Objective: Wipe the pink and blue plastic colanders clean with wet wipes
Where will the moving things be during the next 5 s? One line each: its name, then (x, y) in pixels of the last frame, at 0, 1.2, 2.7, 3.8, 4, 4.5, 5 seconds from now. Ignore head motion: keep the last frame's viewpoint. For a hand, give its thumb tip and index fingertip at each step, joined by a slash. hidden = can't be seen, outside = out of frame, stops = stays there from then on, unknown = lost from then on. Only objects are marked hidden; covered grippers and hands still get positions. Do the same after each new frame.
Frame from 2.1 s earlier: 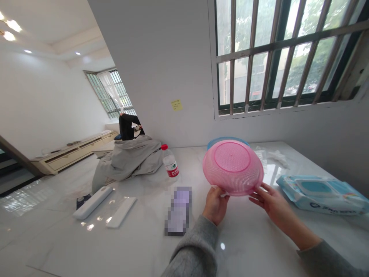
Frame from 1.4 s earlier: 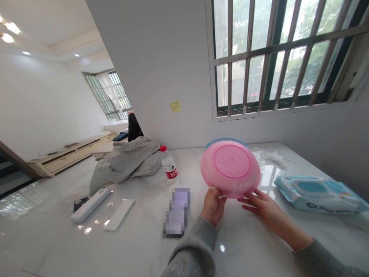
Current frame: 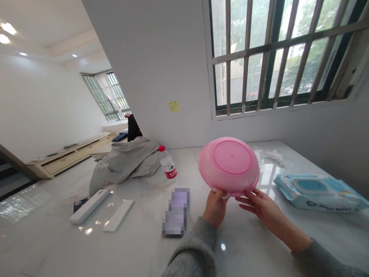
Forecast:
pink plastic colander: (229, 166) (230, 167) (240, 164) (235, 163) (236, 165) stops
white wet wipe: (224, 195) (222, 194) (230, 188) (223, 190) (222, 189) (222, 190) hidden
right hand: (245, 188)/(242, 187) (252, 183)/(250, 182) (252, 184)/(253, 178) (256, 182)/(255, 180) (251, 186)/(250, 185) (259, 183)/(260, 184) (264, 182)/(266, 182)

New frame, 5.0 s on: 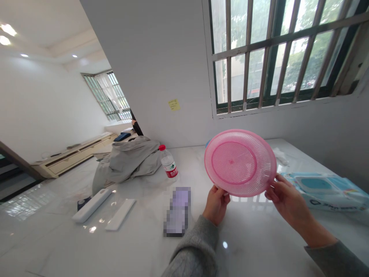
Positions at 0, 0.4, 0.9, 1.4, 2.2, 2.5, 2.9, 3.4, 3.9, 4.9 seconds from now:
pink plastic colander: (240, 163) (241, 163) (242, 163) (238, 163) (233, 163) (235, 162) (236, 162) (236, 165) (235, 162) (233, 160)
left hand: (230, 186)/(224, 190) (231, 187)/(225, 190) (233, 188)/(228, 189) (233, 189)/(228, 189) (232, 187)/(224, 189) (234, 189)/(227, 191) (233, 189)/(226, 191) (232, 189)/(225, 191) (233, 192)/(230, 196) (231, 189)/(226, 193)
right hand: (266, 181)/(268, 180) (256, 186)/(259, 188) (254, 189)/(261, 194) (263, 179)/(263, 183) (253, 183)/(254, 183) (248, 188)/(249, 189) (252, 187)/(252, 188) (255, 184)/(255, 186) (247, 189)/(247, 190) (250, 185)/(248, 183)

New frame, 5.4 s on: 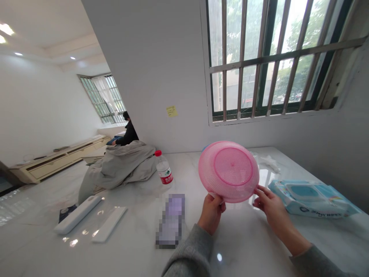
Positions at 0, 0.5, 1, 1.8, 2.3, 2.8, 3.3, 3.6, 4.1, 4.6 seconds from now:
pink plastic colander: (228, 172) (226, 169) (227, 169) (230, 170) (229, 173) (225, 173) (227, 174) (228, 175) (232, 170) (250, 160)
white wet wipe: hidden hidden hidden hidden (217, 197) (216, 198) (216, 197) (216, 196) (216, 193) (213, 190)
left hand: (225, 199)/(220, 200) (227, 197)/(222, 202) (228, 200)/(223, 204) (230, 200)/(225, 205) (229, 202)/(223, 203) (228, 202)/(225, 204) (228, 201)/(224, 202) (228, 199)/(224, 200) (227, 193)/(223, 195) (208, 185)/(212, 190)
right hand: (252, 188)/(253, 186) (247, 191)/(246, 189) (244, 194)/(242, 193) (242, 196)/(242, 196) (250, 190)/(252, 187) (242, 195)/(244, 189) (246, 192)/(249, 187) (247, 192)/(249, 188) (250, 190)/(255, 185) (261, 185)/(265, 187)

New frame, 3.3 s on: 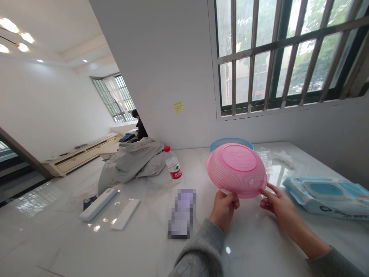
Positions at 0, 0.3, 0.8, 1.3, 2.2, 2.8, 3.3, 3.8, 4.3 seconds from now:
pink plastic colander: (237, 170) (238, 171) (243, 166) (262, 155) (230, 172) (235, 172) (228, 173) (235, 171) (246, 165)
white wet wipe: (227, 192) (226, 192) (226, 188) (223, 185) hidden hidden hidden hidden (221, 187)
left hand: (239, 197)/(235, 198) (239, 195)/(234, 196) (238, 189)/(233, 191) (218, 181)/(221, 186) (225, 183)/(227, 179) (230, 185)/(237, 181) (235, 189)/(241, 184) unknown
right hand: (258, 188)/(261, 183) (259, 188)/(262, 184) (263, 186)/(268, 181) (275, 182)/(280, 183) (260, 201)/(252, 196) (266, 198)/(255, 198) (257, 199)/(246, 196) (262, 194)/(254, 192) (267, 190)/(260, 189)

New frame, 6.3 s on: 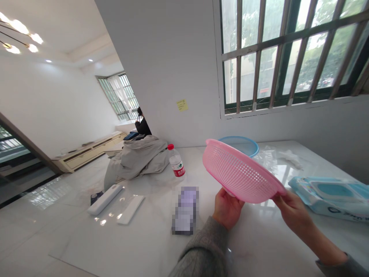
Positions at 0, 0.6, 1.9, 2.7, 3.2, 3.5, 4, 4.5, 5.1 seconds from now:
pink plastic colander: (242, 172) (241, 169) (237, 181) (235, 179) (248, 166) (255, 162) (238, 179) (242, 177) (253, 163)
white wet wipe: hidden hidden hidden hidden (222, 181) (239, 190) hidden hidden (226, 183)
left hand: (229, 185)/(233, 183) (222, 180)/(226, 173) (218, 179)/(222, 174) (225, 182)/(231, 177) (218, 180)/(221, 178) (235, 186)/(240, 183) (222, 178)/(231, 174) (215, 180)/(219, 175) (221, 181)/(225, 177)
right hand: (272, 192)/(260, 189) (268, 192)/(264, 188) (267, 196)/(265, 197) (266, 198)/(262, 198) (272, 189)/(269, 188) (274, 189)/(271, 186) (269, 199)/(266, 199) (272, 197)/(270, 196) (275, 189)/(273, 187)

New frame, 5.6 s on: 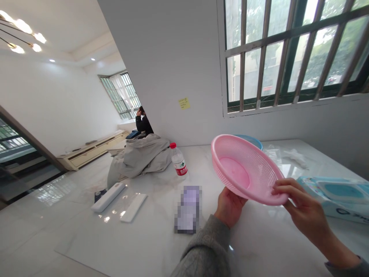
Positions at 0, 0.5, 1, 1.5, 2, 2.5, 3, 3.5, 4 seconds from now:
pink plastic colander: (248, 170) (246, 174) (257, 162) (256, 164) (243, 176) (255, 164) (243, 175) (251, 167) (243, 174)
white wet wipe: (221, 181) (213, 179) (226, 181) (240, 189) (232, 184) (226, 180) (224, 180) (222, 179) hidden
left hand: (234, 182)/(241, 179) (213, 177)/(218, 172) (221, 179)/(224, 174) (233, 181)/(241, 178) (227, 179)/(232, 175) (221, 179)/(225, 176) (232, 180)/(236, 176) (219, 179)/(222, 175) (235, 182)/(240, 179)
right hand: (277, 195)/(274, 195) (275, 196)/(274, 196) (281, 188)/(279, 188) (281, 188)/(279, 188) (273, 198)/(271, 198) (278, 188)/(276, 188) (273, 197)/(271, 197) (274, 191)/(273, 191) (271, 197)/(270, 197)

